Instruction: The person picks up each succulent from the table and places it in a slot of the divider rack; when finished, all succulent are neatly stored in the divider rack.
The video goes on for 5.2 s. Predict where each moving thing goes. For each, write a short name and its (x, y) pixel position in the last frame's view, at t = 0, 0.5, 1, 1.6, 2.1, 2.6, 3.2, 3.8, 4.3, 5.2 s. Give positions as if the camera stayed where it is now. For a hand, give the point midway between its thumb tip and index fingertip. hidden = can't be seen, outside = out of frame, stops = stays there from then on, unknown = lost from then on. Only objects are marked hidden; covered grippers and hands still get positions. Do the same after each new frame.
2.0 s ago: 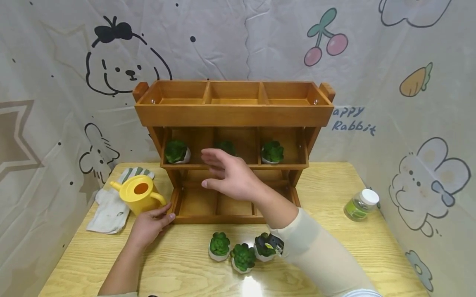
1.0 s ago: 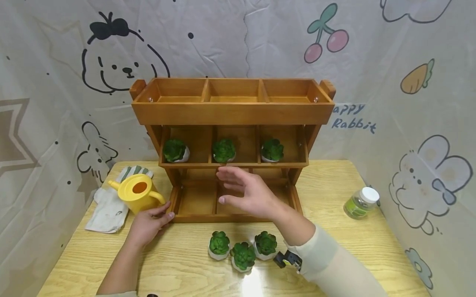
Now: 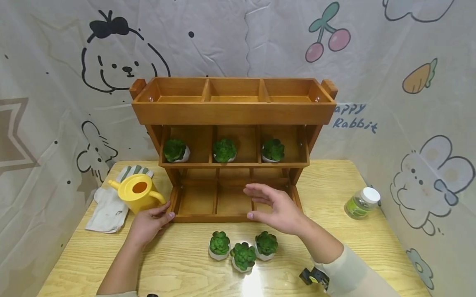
green succulent in white pot: (266, 246) (266, 246) (266, 246) (266, 246) (266, 246) (268, 243) (273, 224) (275, 207) (271, 201) (267, 202)
right hand: (246, 200) (251, 218) (258, 237) (262, 243) (262, 244) (264, 239) (268, 221) (270, 204) (267, 197) (263, 199)

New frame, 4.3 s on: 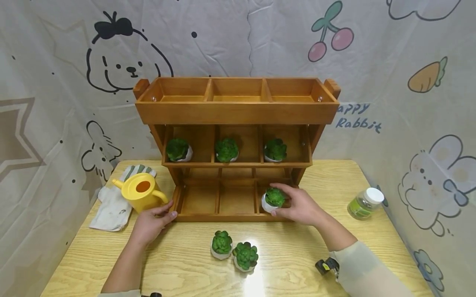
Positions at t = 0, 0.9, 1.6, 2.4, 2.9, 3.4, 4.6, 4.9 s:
right hand: (269, 197) (265, 199) (266, 199) (268, 197) (265, 200) (259, 212) (245, 247) (244, 252)

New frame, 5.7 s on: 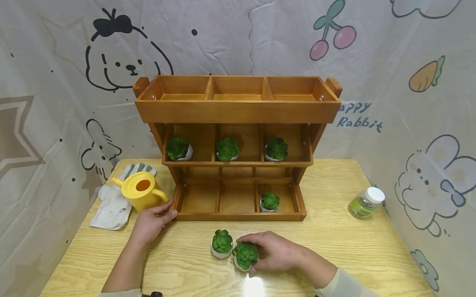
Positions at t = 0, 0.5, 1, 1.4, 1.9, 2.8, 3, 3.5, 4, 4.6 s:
dark-tipped succulent in white pot: (245, 256) (245, 255) (246, 248) (244, 239) (241, 230) (235, 213) (235, 209) (232, 203) (230, 199) (228, 200)
right hand: (242, 253) (242, 252) (243, 244) (242, 236) (238, 227) (233, 211) (233, 207) (231, 199) (228, 196) (227, 199)

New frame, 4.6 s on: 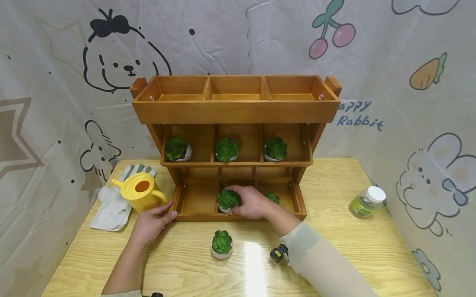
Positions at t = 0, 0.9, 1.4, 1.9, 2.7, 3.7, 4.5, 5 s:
right hand: (226, 199) (227, 199) (229, 197) (231, 199) (229, 212) (221, 237) stops

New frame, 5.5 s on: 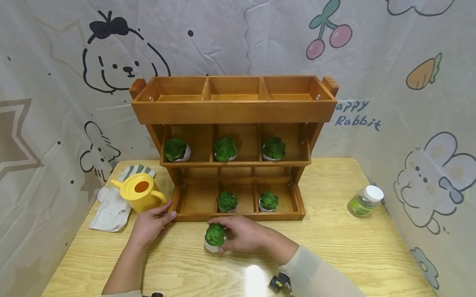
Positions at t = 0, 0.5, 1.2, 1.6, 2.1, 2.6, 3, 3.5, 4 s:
green succulent in white pot: (215, 238) (209, 228) (202, 218) (198, 212) (193, 206) (189, 202) stops
right hand: (213, 232) (206, 224) (200, 214) (197, 208) (192, 202) (188, 197) stops

